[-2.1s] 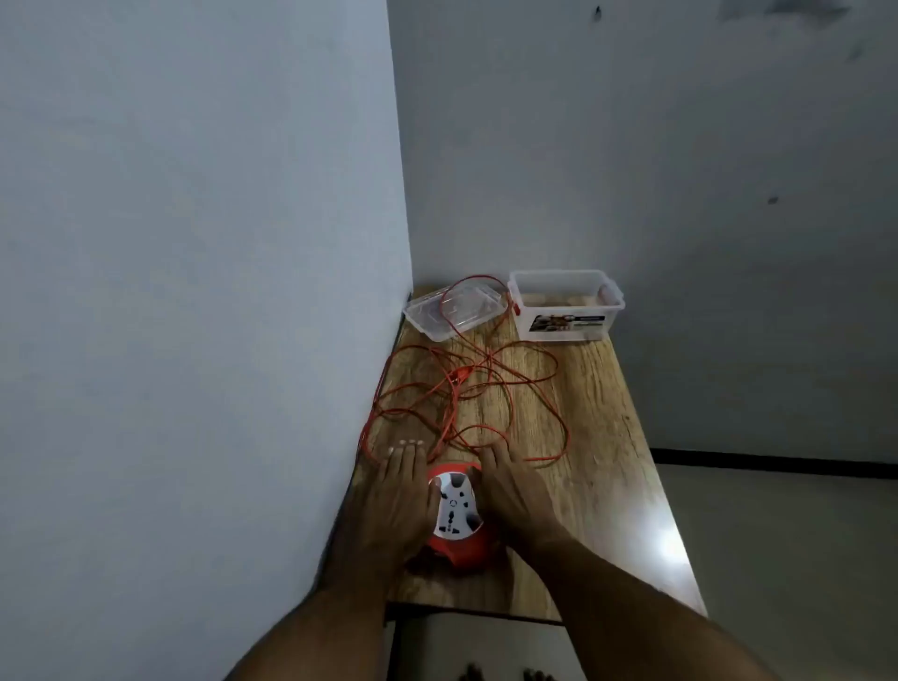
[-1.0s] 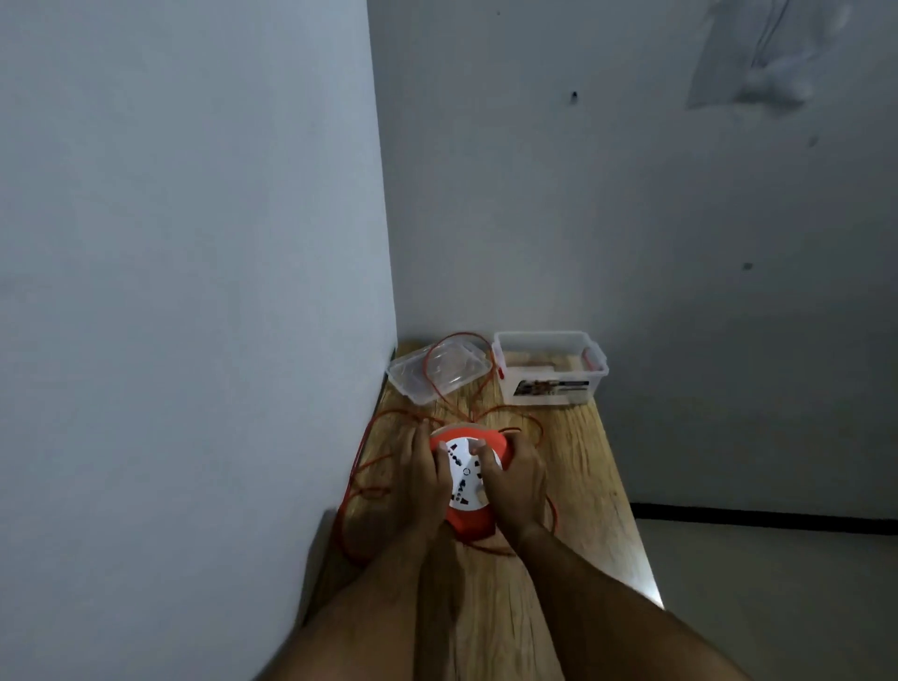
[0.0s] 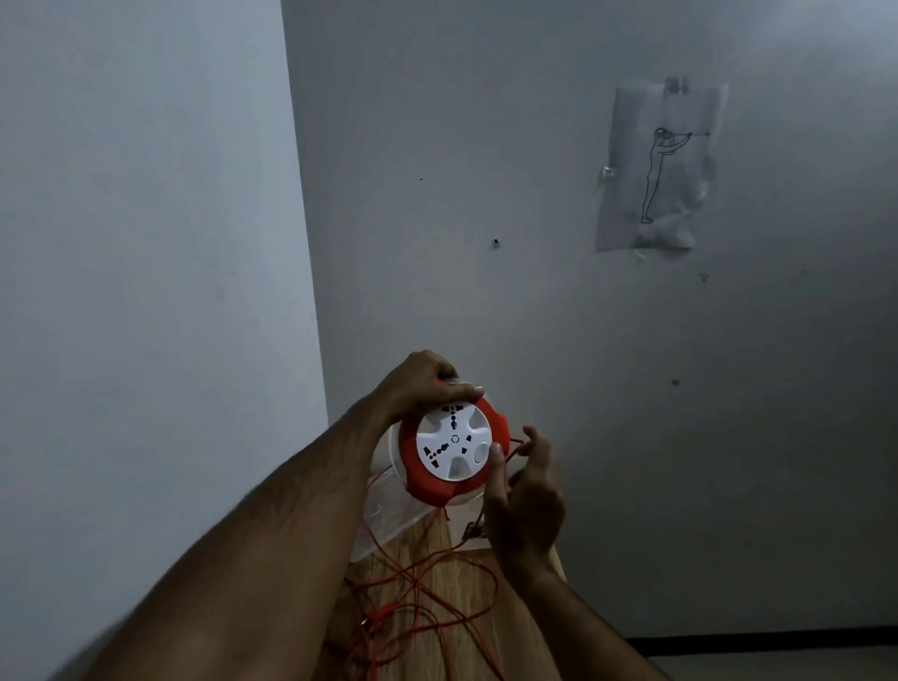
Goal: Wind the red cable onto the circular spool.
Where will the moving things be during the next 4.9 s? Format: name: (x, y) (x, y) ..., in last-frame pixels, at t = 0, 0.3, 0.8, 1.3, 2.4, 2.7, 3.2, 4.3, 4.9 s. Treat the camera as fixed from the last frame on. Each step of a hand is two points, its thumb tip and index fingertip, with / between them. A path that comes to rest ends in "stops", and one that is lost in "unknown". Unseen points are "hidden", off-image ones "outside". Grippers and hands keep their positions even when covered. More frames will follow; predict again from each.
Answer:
red and white cable spool: (453, 444) (457, 439) (458, 455) (467, 462) (458, 448) (449, 446) (437, 447) (448, 444) (445, 453)
red cable with plug: (420, 604) (423, 596) (424, 599) (429, 604) (438, 591) (427, 589) stops
left hand: (480, 390)/(456, 396) (494, 385)/(469, 392) (493, 404)/(474, 402) (503, 412)/(481, 412) (491, 399)/(472, 399) (480, 395)/(461, 398) (470, 395)/(455, 399) (477, 393)/(460, 395) (476, 403)/(464, 400)
right hand: (496, 443)/(521, 429) (452, 457)/(456, 412) (443, 465)/(451, 427) (470, 437)/(480, 449) (453, 465)/(451, 425) (434, 426)/(467, 417) (447, 486)/(424, 424) (439, 423)/(449, 427) (461, 482)/(431, 464)

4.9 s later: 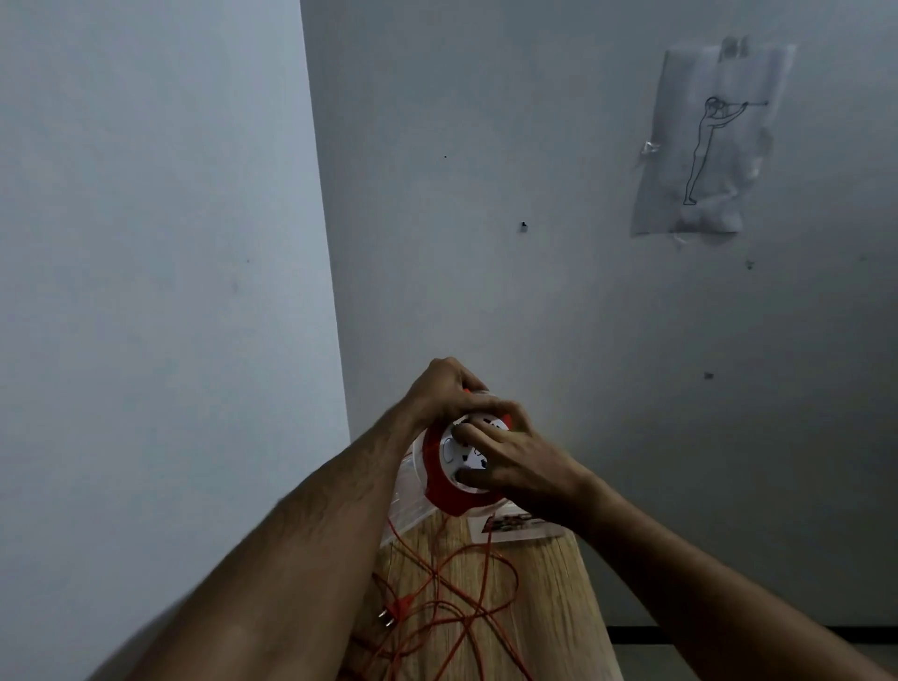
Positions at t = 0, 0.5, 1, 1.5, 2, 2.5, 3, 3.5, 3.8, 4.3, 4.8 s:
right hand: (487, 485)/(455, 465) (465, 469)/(463, 422) (467, 430)/(476, 435) (496, 504)/(456, 448) (472, 498)/(465, 440) (471, 427)/(485, 441) (482, 503)/(452, 452) (489, 483)/(459, 457) (466, 470)/(471, 429) (468, 442)/(479, 452) (501, 495)/(471, 486)

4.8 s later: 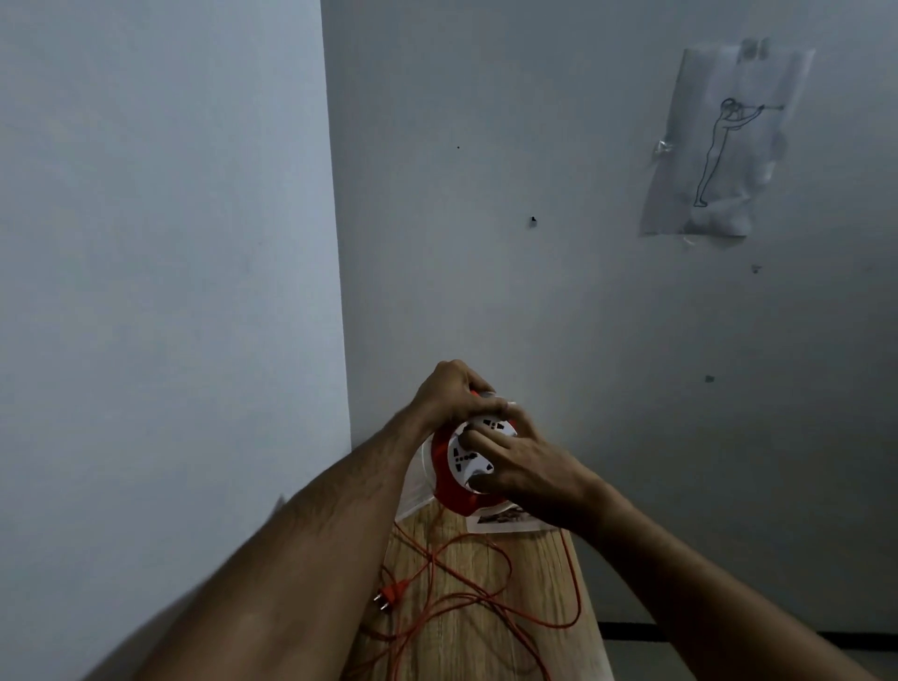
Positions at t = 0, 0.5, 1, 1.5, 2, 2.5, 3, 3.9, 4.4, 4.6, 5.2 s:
right hand: (500, 485)/(471, 475) (482, 488)/(459, 440) (454, 449)/(486, 426) (471, 491)/(461, 457) (473, 503)/(463, 440) (454, 461)/(474, 424) (472, 442)/(482, 459) (451, 477)/(459, 432) (477, 436)/(491, 453) (480, 437)/(498, 454) (473, 507)/(458, 473)

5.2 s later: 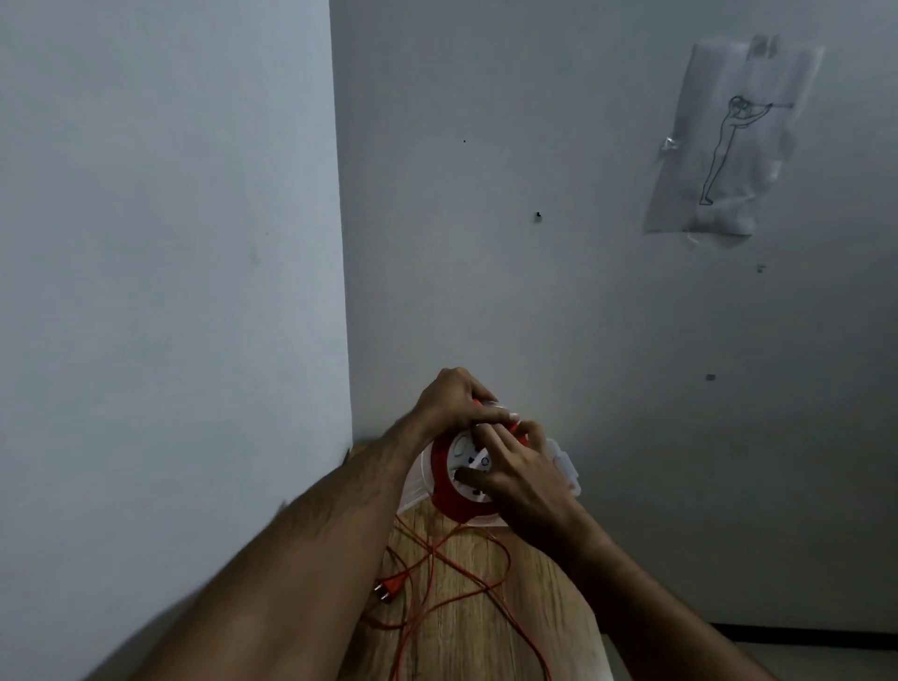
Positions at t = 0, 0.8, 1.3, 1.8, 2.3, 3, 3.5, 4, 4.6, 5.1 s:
red and white cable spool: (480, 463) (484, 461) (483, 457) (483, 462) (478, 471) (481, 495) (471, 501) (475, 510) (475, 517) (468, 528)
red cable with plug: (448, 586) (448, 587) (447, 585) (448, 586) (450, 593) (446, 634) (455, 651) (455, 652) (448, 653) (447, 664)
left hand: (514, 415)/(499, 405) (518, 417)/(496, 410) (513, 408)/(492, 407) (514, 415)/(493, 408) (513, 426)/(490, 416) (510, 446)/(488, 442) (503, 452)/(489, 449) (509, 464)/(492, 453) (511, 469)/(488, 460) (495, 474)/(478, 471)
right hand: (476, 500)/(461, 466) (471, 440)/(502, 445) (464, 472)/(468, 455) (452, 499)/(475, 438) (456, 470)/(482, 431) (480, 471)/(497, 483) (467, 540)/(452, 504) (463, 530)/(467, 485) (463, 489)/(478, 491) (451, 573)/(458, 507)

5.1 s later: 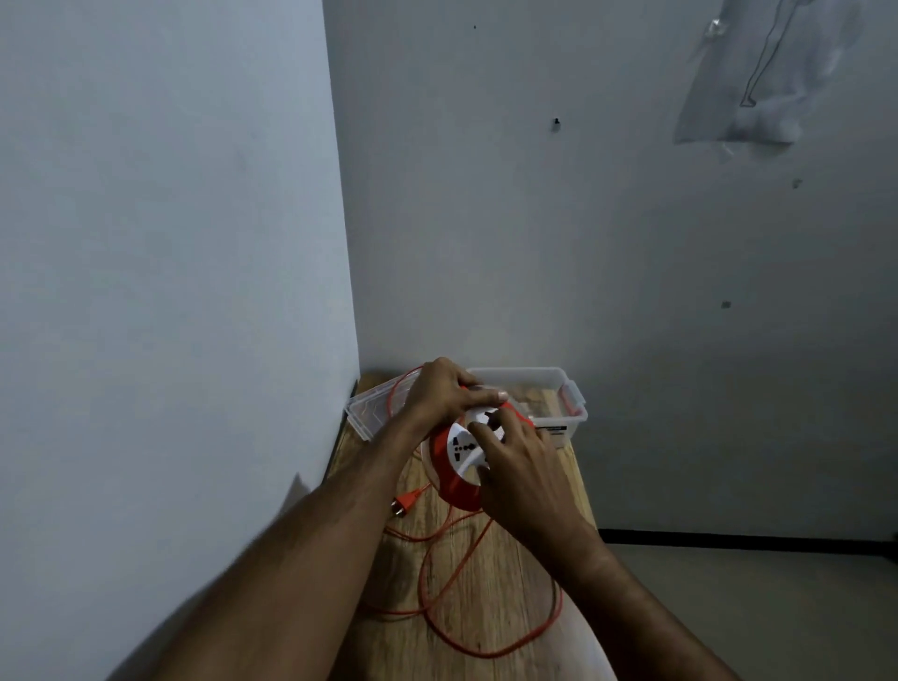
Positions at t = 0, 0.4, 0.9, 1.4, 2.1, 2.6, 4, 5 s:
red and white cable spool: (480, 448) (481, 455) (481, 451) (482, 454) (476, 453) (472, 450) (487, 439) (499, 436)
red cable with plug: (462, 566) (460, 568) (452, 564) (454, 564) (465, 572) (463, 567) (474, 536) (469, 511)
left hand: (507, 397)/(490, 394) (509, 398)/(490, 400) (517, 401)/(492, 396) (522, 408)/(501, 399) (516, 403)/(499, 393) (512, 402)/(495, 393) (513, 387)/(488, 375) (524, 380)/(495, 369)
right hand: (464, 488)/(471, 428) (463, 494)/(469, 427) (459, 441)/(494, 419) (483, 437)/(489, 448) (487, 489)/(462, 463) (478, 479)/(459, 438) (480, 490)/(475, 418) (479, 411)/(515, 422)

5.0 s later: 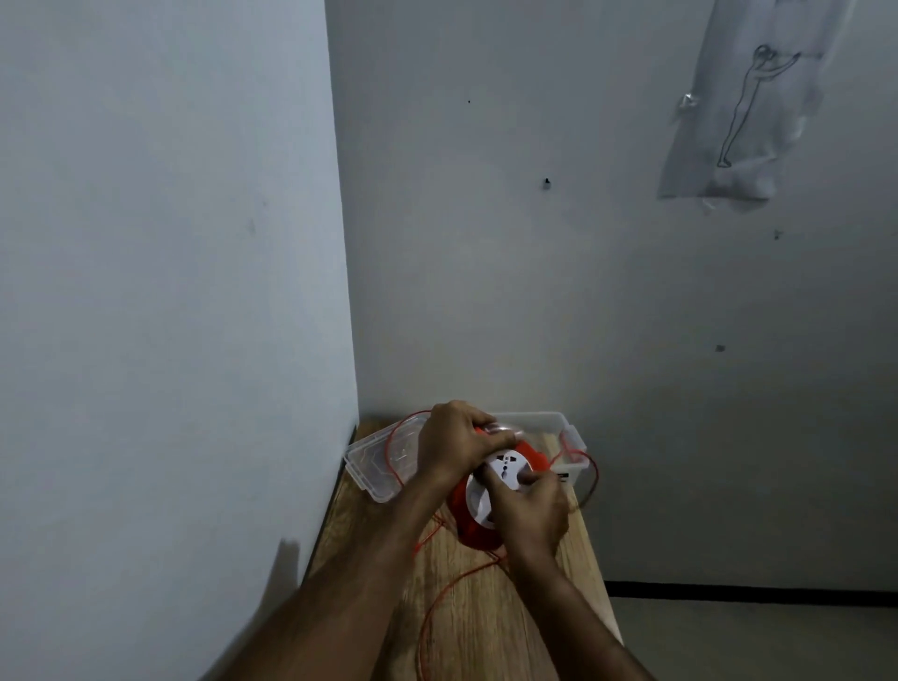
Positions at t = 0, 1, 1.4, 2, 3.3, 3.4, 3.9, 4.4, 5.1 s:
right hand: (479, 463)/(516, 474) (476, 562)/(465, 473) (462, 525)/(472, 466) (487, 469)/(539, 465) (470, 519)/(488, 466) (469, 495)/(500, 455) (489, 468)/(504, 484) (482, 538)/(490, 471) (467, 504)/(488, 464)

